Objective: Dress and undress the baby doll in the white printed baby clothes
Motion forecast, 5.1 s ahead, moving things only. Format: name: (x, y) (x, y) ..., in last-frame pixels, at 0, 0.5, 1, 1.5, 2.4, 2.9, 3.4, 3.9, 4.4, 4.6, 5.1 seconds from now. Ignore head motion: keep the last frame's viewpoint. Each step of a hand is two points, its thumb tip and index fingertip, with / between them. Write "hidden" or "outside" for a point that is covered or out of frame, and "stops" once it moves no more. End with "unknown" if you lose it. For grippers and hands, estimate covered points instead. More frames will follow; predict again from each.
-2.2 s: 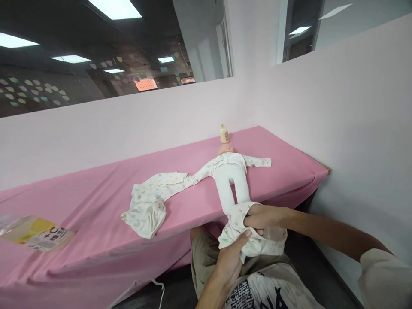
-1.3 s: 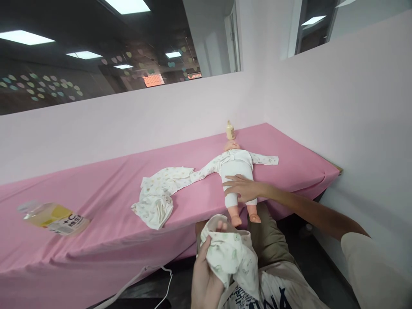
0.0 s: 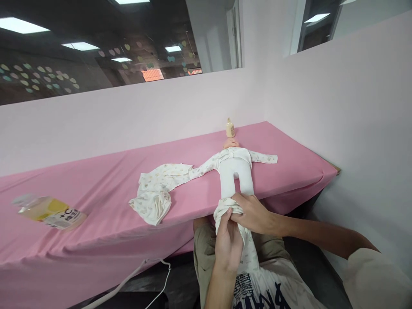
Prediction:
white printed baby pants: (237, 221) (236, 216) (237, 205) (232, 197) (228, 198) (233, 208) (233, 209) (237, 207) (235, 191) stops
left hand: (230, 209)/(231, 201) (235, 209)/(236, 207) (230, 209)/(225, 203) (220, 202)/(216, 199) (213, 192)/(214, 190) (240, 189)/(240, 181) (229, 177)/(225, 178) (231, 179)/(224, 178) (217, 176)/(218, 173) (220, 174)/(219, 173) (223, 167)/(215, 169)
right hand: (235, 212)/(231, 207) (235, 207)/(238, 206) (235, 183)/(234, 179) (231, 183)/(230, 177) (235, 186)/(232, 185) (259, 201)/(259, 201) unknown

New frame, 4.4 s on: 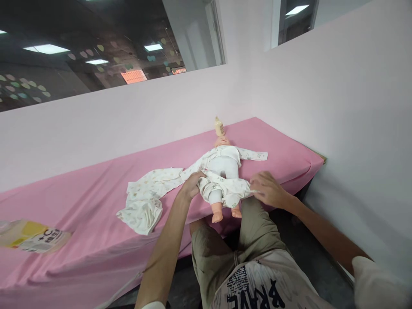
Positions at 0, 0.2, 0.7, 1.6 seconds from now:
left hand: (207, 176)/(207, 174) (209, 175)/(209, 174) (211, 168)/(204, 170) (212, 165)/(210, 171)
right hand: (253, 192)/(252, 193) (252, 207)/(251, 205) (217, 173)/(214, 172) (220, 162)/(223, 165)

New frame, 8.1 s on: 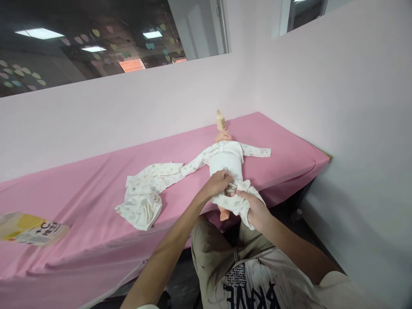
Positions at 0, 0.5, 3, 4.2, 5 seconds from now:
white printed baby pants: (237, 200) (232, 202) (243, 195) (239, 188) (238, 184)
left hand: (233, 176)/(230, 180) (243, 181)/(234, 163) (252, 203)/(248, 183) (238, 186)/(239, 185) (229, 190)/(230, 183)
right hand: (235, 189)/(238, 188) (222, 205)/(222, 196) (248, 182)/(238, 182) (244, 201)/(239, 192) (259, 188)/(259, 184)

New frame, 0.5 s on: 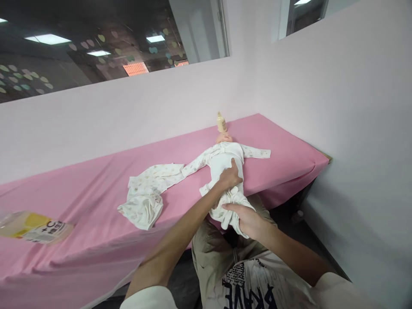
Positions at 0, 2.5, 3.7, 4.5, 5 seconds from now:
white printed baby pants: (232, 203) (242, 196) (239, 189) (238, 185) (233, 182)
left hand: (243, 182)/(234, 164) (251, 204)/(247, 184) (238, 188)/(238, 186) (229, 191)/(230, 184) (224, 170)/(223, 168)
right hand: (221, 205)/(221, 197) (247, 183)/(238, 184) (243, 202)/(238, 193) (259, 190)/(258, 185) (244, 179)/(242, 179)

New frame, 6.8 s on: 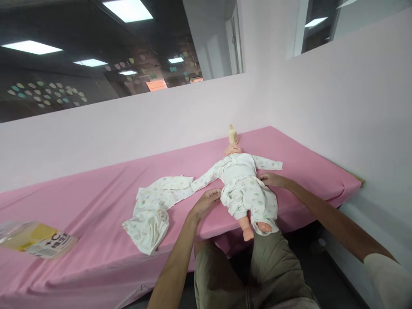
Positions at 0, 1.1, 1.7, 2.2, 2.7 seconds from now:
white printed baby pants: (248, 197) (249, 197) (247, 194) (247, 188) (248, 191)
left hand: (223, 193)/(225, 195) (230, 182)/(232, 179) (222, 179)/(221, 186) (225, 160)/(219, 170) (229, 170)/(225, 178)

